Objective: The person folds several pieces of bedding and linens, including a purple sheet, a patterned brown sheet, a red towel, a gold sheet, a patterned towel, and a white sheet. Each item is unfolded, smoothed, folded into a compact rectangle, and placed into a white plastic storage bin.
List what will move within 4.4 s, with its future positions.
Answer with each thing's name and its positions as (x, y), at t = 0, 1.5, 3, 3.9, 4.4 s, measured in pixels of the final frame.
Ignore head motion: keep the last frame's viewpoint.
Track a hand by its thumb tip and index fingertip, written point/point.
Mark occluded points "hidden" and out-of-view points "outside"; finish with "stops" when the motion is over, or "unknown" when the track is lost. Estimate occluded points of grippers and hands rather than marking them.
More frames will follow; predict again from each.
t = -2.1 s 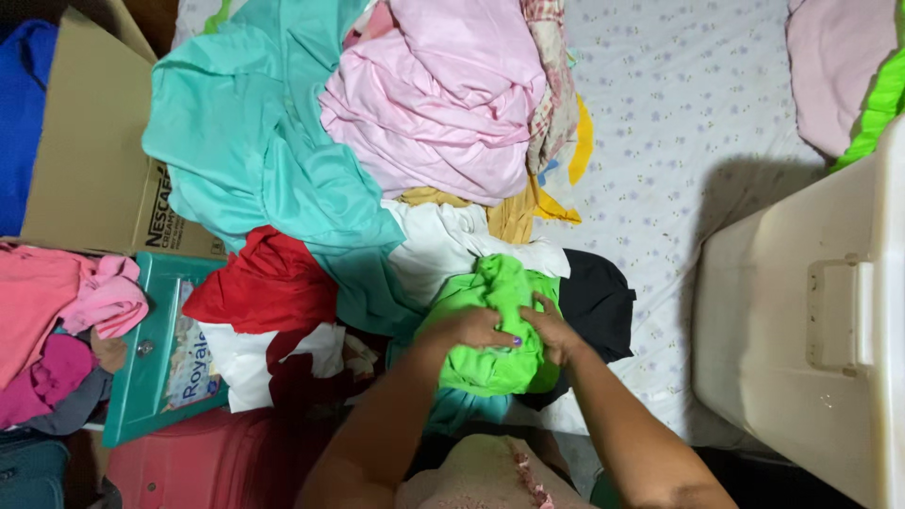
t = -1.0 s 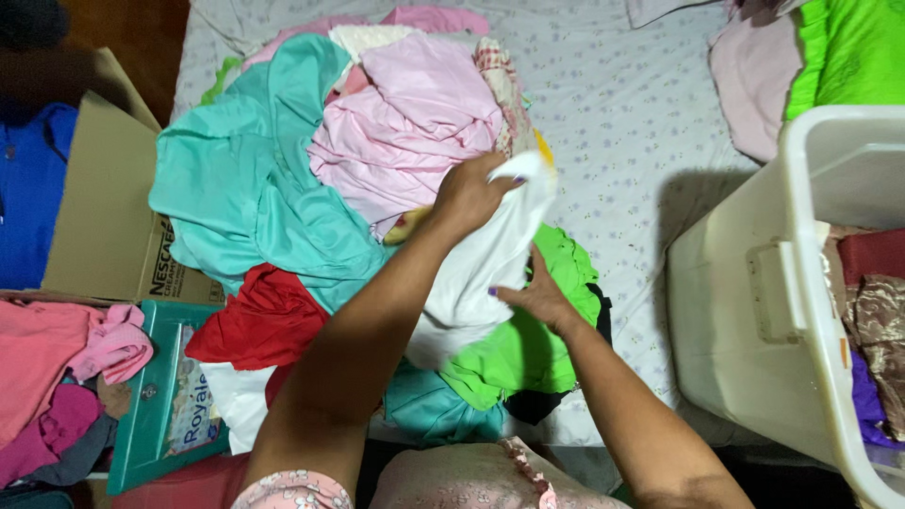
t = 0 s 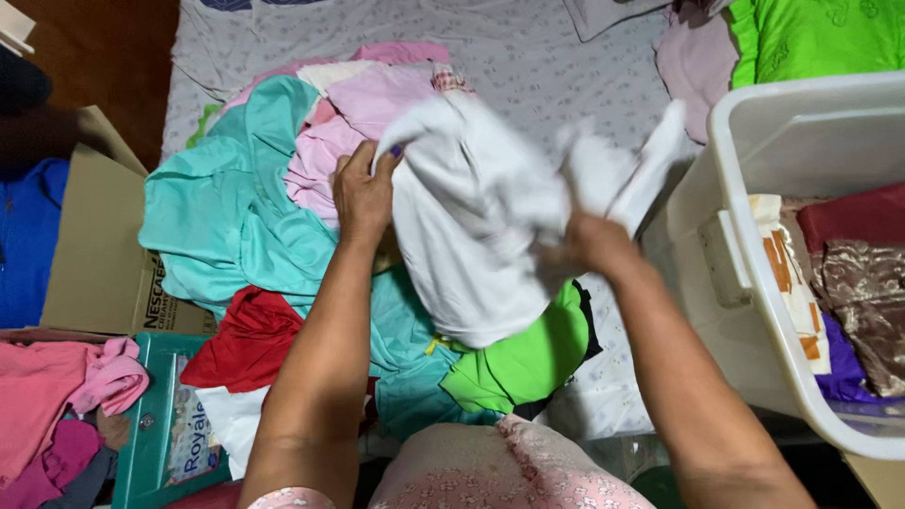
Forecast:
white sheet: (481, 219) (504, 252) (567, 264) (561, 287) (506, 312)
left hand: (401, 154)/(393, 144) (424, 162)/(436, 151) (504, 148)/(506, 137) (440, 311)/(459, 291) (545, 267)/(533, 239)
right hand: (554, 240)/(566, 200) (584, 312)/(589, 298) (662, 239)/(634, 221) (687, 247)/(655, 233) (556, 299)/(587, 228)

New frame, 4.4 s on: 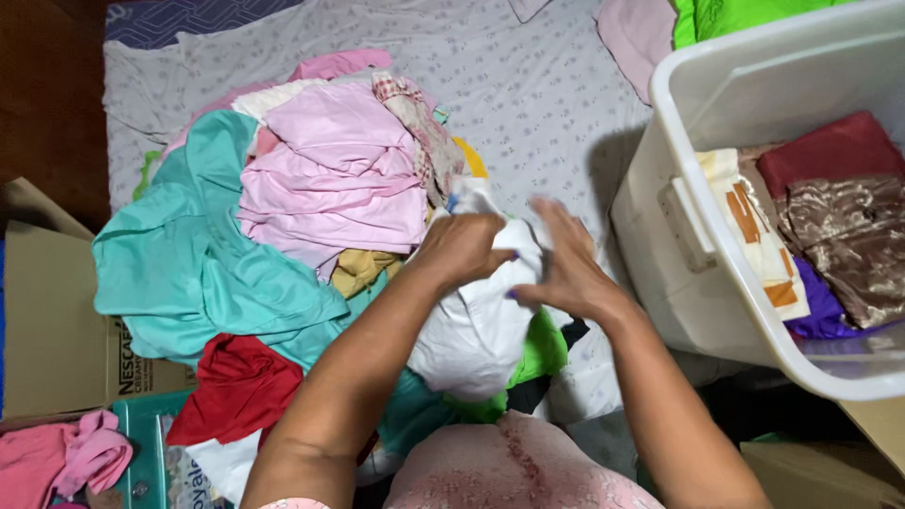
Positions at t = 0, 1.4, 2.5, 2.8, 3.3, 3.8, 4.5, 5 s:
white sheet: (478, 311) (448, 237) (500, 235) (536, 207) (572, 194) (609, 205) (467, 271) (448, 241)
left hand: (509, 261)/(496, 234) (293, 184)/(277, 175) (472, 242)/(470, 184) (492, 228)/(435, 174) (483, 249)/(474, 208) (390, 255)/(382, 247) (278, 307)/(279, 280) (372, 279)/(342, 251)
right hand: (528, 290)/(549, 215) (596, 155)/(602, 136) (505, 173)/(504, 162) (589, 106)/(584, 94) (681, 76)/(625, 61) outside (674, 181)/(644, 162) (645, 183)/(613, 167)

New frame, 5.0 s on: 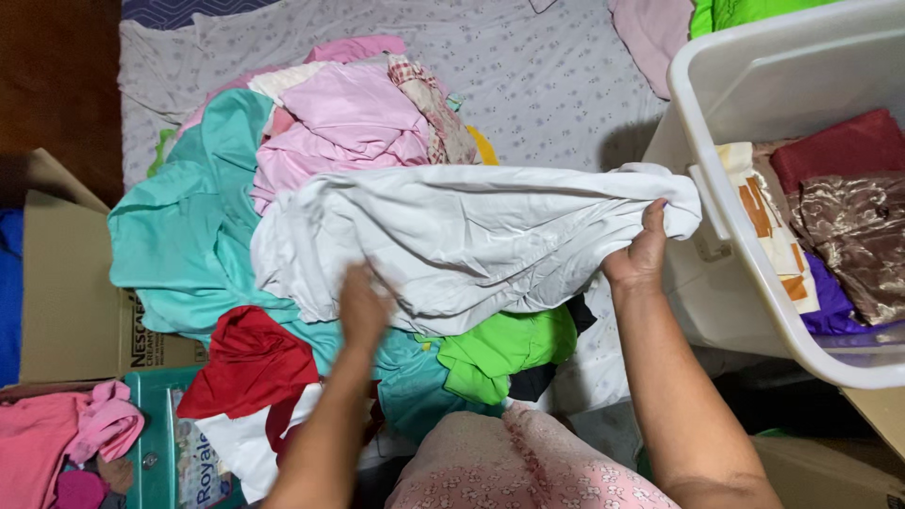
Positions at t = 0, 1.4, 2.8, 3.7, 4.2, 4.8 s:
white sheet: (460, 243) (480, 248) (399, 201) (366, 307) (409, 311) (431, 323)
left hand: (382, 279)/(353, 251) (290, 265)/(296, 258) (214, 211)/(198, 186) (83, 403)/(65, 380) (187, 238)/(170, 208) (461, 254)/(505, 194)
right hand: (663, 191)/(629, 173) (654, 198)/(661, 179) (702, 143)/(727, 118) (611, 308)/(630, 320) (560, 243)/(558, 235) (482, 268)/(459, 230)

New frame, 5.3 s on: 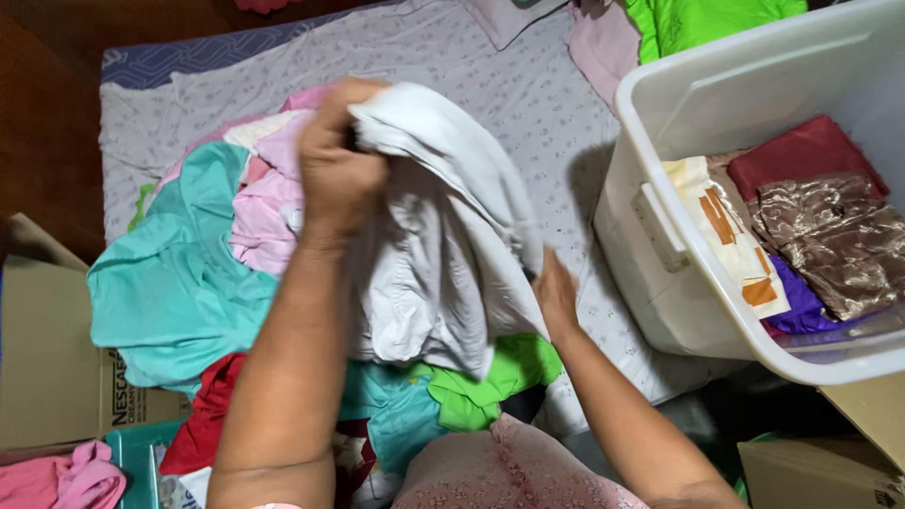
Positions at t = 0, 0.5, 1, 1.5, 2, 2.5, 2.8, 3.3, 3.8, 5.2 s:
white sheet: (431, 240) (428, 183) (437, 147) (432, 197) (450, 200) (512, 307) (488, 351) (464, 323) (428, 277) (424, 342)
left hand: (385, 148)/(393, 112) (175, 113)/(149, 88) (137, 92)/(94, 58) (195, 142)/(178, 129) (228, 112)/(213, 97) (311, 368)/(320, 357) (367, 445)/(379, 434) (337, 317)/(332, 328) (439, 373)/(432, 322) (321, 364)/(348, 338)
right hand: (518, 271)/(539, 242) (721, 96)/(720, 77) (791, 16)/outside (690, 94)/(689, 73) (684, 51)/(682, 40) (767, 275)/(743, 253) (693, 373)/(674, 361) (597, 240)/(585, 235) (540, 299)/(528, 268) (590, 229)/(580, 217)

